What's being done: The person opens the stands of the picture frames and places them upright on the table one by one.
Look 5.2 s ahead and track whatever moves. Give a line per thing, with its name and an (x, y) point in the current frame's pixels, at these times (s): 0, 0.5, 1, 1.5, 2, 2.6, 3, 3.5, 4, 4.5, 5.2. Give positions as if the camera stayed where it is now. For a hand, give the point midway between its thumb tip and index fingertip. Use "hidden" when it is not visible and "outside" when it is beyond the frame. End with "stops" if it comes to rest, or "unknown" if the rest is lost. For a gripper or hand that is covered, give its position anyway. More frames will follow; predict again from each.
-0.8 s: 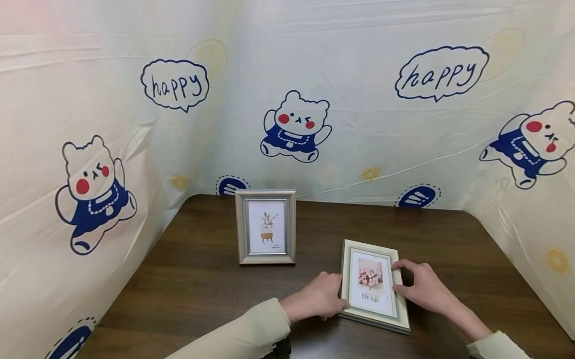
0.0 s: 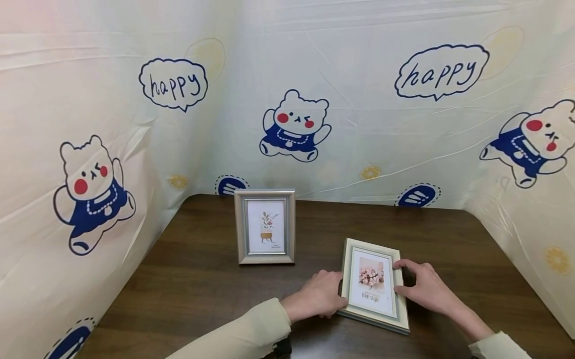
cream picture frame with pink flower print: (373, 282) (373, 279) (372, 277) (372, 276) (372, 275) (371, 272) (371, 270) (371, 267) (370, 266) (369, 263) (370, 259)
left hand: (336, 300) (338, 291) (337, 282) (336, 281) (336, 280) (335, 276) (335, 275) (334, 273) (333, 271) (332, 270) (332, 267)
right hand: (386, 279) (387, 279) (387, 277) (386, 277) (386, 274) (386, 271) (386, 269) (386, 266) (385, 264) (385, 262) (385, 257)

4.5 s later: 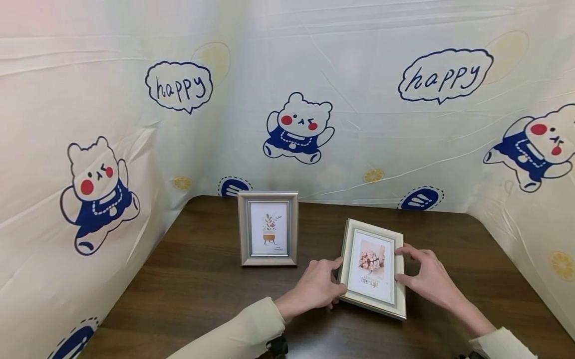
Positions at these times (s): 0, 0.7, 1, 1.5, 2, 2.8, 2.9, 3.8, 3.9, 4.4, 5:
cream picture frame with pink flower print: (372, 266) (373, 262) (373, 260) (374, 257) (374, 257) (375, 253) (375, 253) (374, 250) stops
left hand: (335, 273) (335, 269) (335, 267) (337, 266) (337, 265) (338, 262) stops
right hand: (388, 265) (388, 260) (389, 259) (389, 256) (390, 256) (391, 253) (390, 253) (388, 251) stops

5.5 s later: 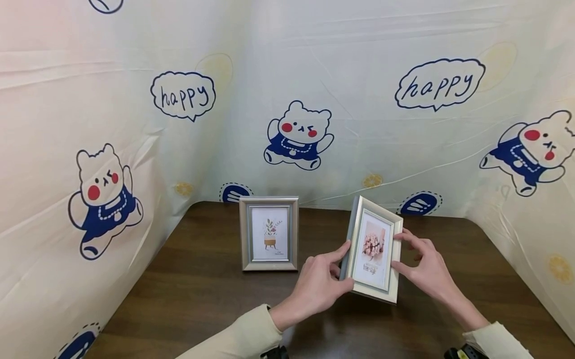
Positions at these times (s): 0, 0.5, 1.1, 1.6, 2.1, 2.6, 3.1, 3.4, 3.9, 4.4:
left hand: (342, 262) (346, 263) (350, 264) (351, 264) (353, 264) (355, 267) (358, 269) stops

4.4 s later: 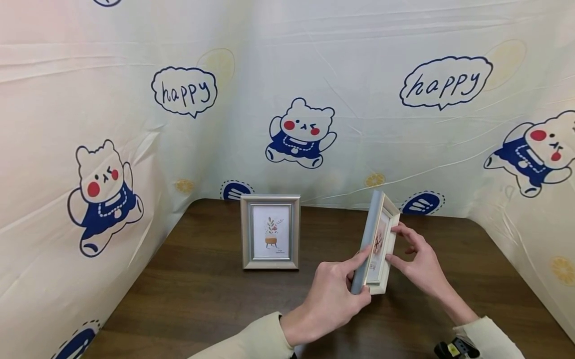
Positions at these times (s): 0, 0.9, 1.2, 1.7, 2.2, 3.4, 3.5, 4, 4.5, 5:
left hand: (362, 269) (354, 263) (352, 261) (351, 260) (357, 263) (346, 260) stops
right hand: (381, 243) (383, 239) (384, 239) (384, 240) (385, 241) (386, 242) (386, 243) (395, 235) (390, 223) (377, 215)

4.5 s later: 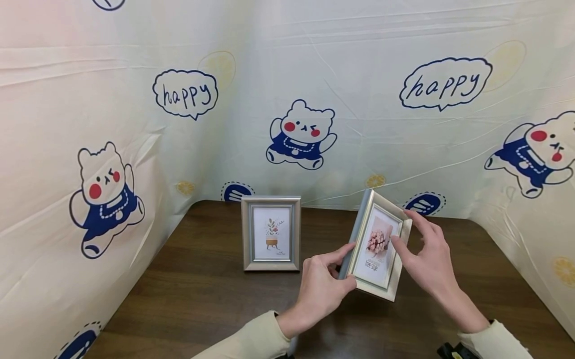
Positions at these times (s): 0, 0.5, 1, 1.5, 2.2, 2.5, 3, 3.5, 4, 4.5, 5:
cream picture frame with pink flower print: (376, 245) (376, 245) (375, 245) (373, 241) (370, 236) stops
left hand: (345, 261) (345, 261) (346, 261) (349, 262) (352, 264) (353, 265) (354, 265) (353, 266) (353, 266) (353, 268) (357, 270)
right hand: (391, 224) (377, 216) (368, 204) (366, 202) (367, 199) (368, 199) (369, 198) (367, 200) (367, 201) stops

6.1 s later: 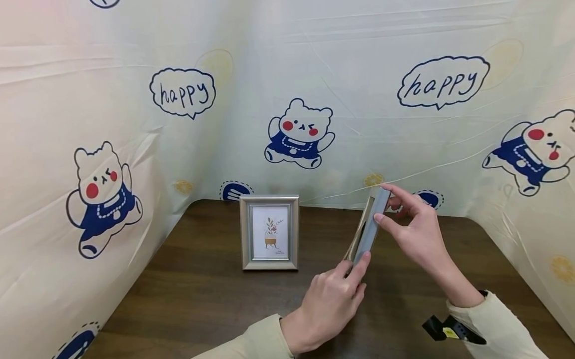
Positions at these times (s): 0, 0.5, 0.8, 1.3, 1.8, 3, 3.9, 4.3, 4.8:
left hand: (360, 270) (359, 270) (358, 270) (358, 271) (358, 270) (346, 254) (345, 247) stops

